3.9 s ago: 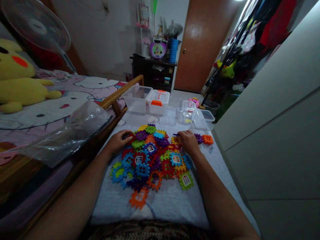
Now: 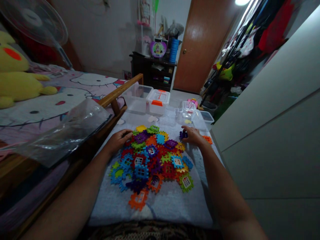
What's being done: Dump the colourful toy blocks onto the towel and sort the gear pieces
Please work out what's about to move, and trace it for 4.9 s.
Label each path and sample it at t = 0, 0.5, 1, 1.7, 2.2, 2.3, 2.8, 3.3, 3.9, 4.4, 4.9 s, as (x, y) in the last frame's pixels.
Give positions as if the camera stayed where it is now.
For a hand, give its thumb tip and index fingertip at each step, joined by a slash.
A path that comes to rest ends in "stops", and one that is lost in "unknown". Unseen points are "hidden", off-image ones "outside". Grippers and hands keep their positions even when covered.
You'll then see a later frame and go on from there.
purple window gear piece: (170, 144) (170, 144) (170, 144) (170, 144) (198, 136) (198, 137) (197, 152) (200, 153) (196, 137) stops
right hand: (184, 139)/(181, 128) (190, 130)/(188, 121) (185, 143)/(181, 133) (177, 146)/(171, 146) (201, 132)/(201, 129) (202, 132)/(202, 131) (201, 151)/(201, 148) (200, 156)/(197, 148) (197, 142)/(195, 136) (186, 146)/(183, 139) (184, 152)/(181, 152)

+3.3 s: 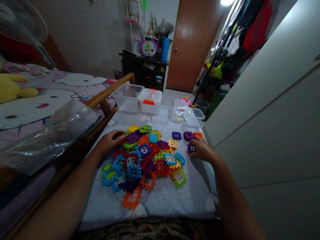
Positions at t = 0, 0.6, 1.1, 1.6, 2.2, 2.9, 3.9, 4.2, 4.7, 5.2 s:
purple window gear piece: (192, 149) (189, 134) stops
yellow window gear piece: (173, 143) (173, 143) (173, 143) (175, 145) (182, 150) hidden hidden hidden (183, 149) (183, 149)
dark blue window gear piece: (162, 144) (162, 144) (162, 144) (162, 144) (162, 144) (164, 142) (161, 141) (161, 140) (175, 134) (175, 134)
right hand: (192, 152)/(190, 144) (189, 139)/(188, 133) (179, 143)/(175, 136) (177, 149)/(174, 149) (185, 146)/(182, 147) (169, 145)/(166, 145) (160, 145)/(161, 143) (161, 144)/(161, 141) (178, 137)/(176, 130) (176, 138)/(175, 130)

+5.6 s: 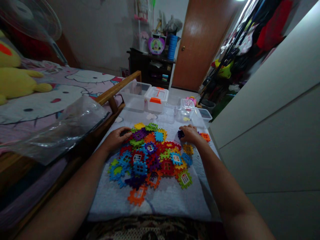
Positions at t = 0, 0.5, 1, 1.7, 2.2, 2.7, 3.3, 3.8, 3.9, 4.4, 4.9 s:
yellow window gear piece: (163, 134) (163, 134) (158, 135) (150, 138) stops
light blue gear square: (159, 136) (159, 136) (159, 136) (146, 141) (147, 150) hidden hidden hidden hidden hidden hidden
red gear frame: hidden hidden hidden hidden (170, 144) (168, 146) (173, 143) (165, 152) stops
right hand: (182, 139)/(179, 131) (181, 139)/(179, 130) (167, 133)/(163, 131) (155, 141)/(148, 138) (178, 144)/(173, 138) (172, 148)/(168, 149) (176, 139)/(173, 140) (172, 141)/(169, 141) (172, 138)/(169, 137) (162, 138)/(160, 131) (167, 132)/(169, 137)

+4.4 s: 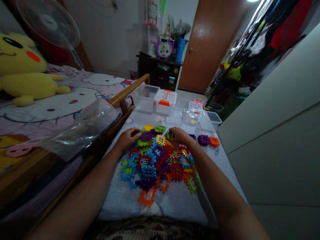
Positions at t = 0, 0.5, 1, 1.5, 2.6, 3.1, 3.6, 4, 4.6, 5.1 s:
lime green gear piece: (170, 135) (176, 136) (179, 134) (178, 134) hidden (179, 137) stops
lime green window gear piece: (160, 129) (160, 129) (160, 129) (160, 129) (160, 129) (160, 129) (161, 129) (168, 128) (178, 134) (176, 136)
right hand: (170, 141)/(168, 134) (176, 135)/(178, 140) (181, 133)/(177, 131) (181, 137)/(177, 131) (172, 144)/(170, 145) (173, 146)/(169, 148) (167, 130)/(162, 128) (172, 127)/(169, 125) (184, 132)/(180, 130) (176, 140)/(178, 133)

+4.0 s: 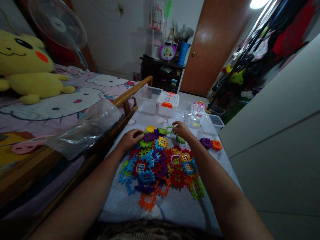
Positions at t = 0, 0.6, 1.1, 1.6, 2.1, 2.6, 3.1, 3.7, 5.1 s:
lime green window gear piece: (170, 130) (180, 136) (178, 138) (180, 137) (180, 138) hidden hidden (181, 138) hidden
lime green gear square: (162, 131) (162, 131) (162, 131) (162, 131) (162, 131) (163, 131) (169, 129) (174, 127) (183, 138)
left hand: (144, 135)/(143, 134) (144, 135)/(144, 134) (144, 135)/(143, 133) (145, 136)/(143, 134) (145, 136)/(144, 133) (144, 136)/(144, 134) (145, 135)/(143, 134) (144, 135)/(143, 132) (163, 137)/(162, 131)
right hand: (174, 129)/(171, 126) (186, 134)/(182, 132) (178, 142)/(180, 135) (181, 143)/(181, 134) (179, 142)/(179, 133) (169, 132)/(165, 131) (172, 132)/(170, 129) (172, 132)/(174, 126) (198, 143)/(196, 138)

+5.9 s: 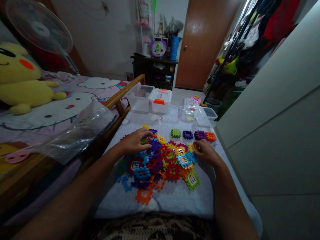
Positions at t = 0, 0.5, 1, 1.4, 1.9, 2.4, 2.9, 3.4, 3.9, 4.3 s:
indigo gear piece with white window: (153, 131) (153, 131) (153, 131) (153, 132) (164, 135) (177, 142) (177, 144) (178, 144) (180, 143) (173, 147)
indigo solid gear square: (155, 145) (155, 145) (155, 145) (155, 145) (155, 145) (155, 145) (157, 147) (158, 147) (170, 153) (165, 157)
left hand: (151, 146)/(154, 138) (157, 149)/(157, 143) (151, 133)/(151, 134) (150, 135)/(152, 134) (162, 132)/(165, 131) (160, 138)/(164, 132) (151, 149)/(155, 145) (153, 151)/(159, 144) (166, 150)/(167, 149) (160, 160)/(164, 148)
right hand: (195, 151)/(192, 147) (195, 153)/(192, 147) (195, 148)/(194, 147) (195, 144)/(195, 145) (180, 145)/(183, 134) (174, 148)/(174, 137) (175, 149)/(174, 140) (176, 149)/(175, 139) (178, 148)/(176, 140) (172, 153)/(171, 144)

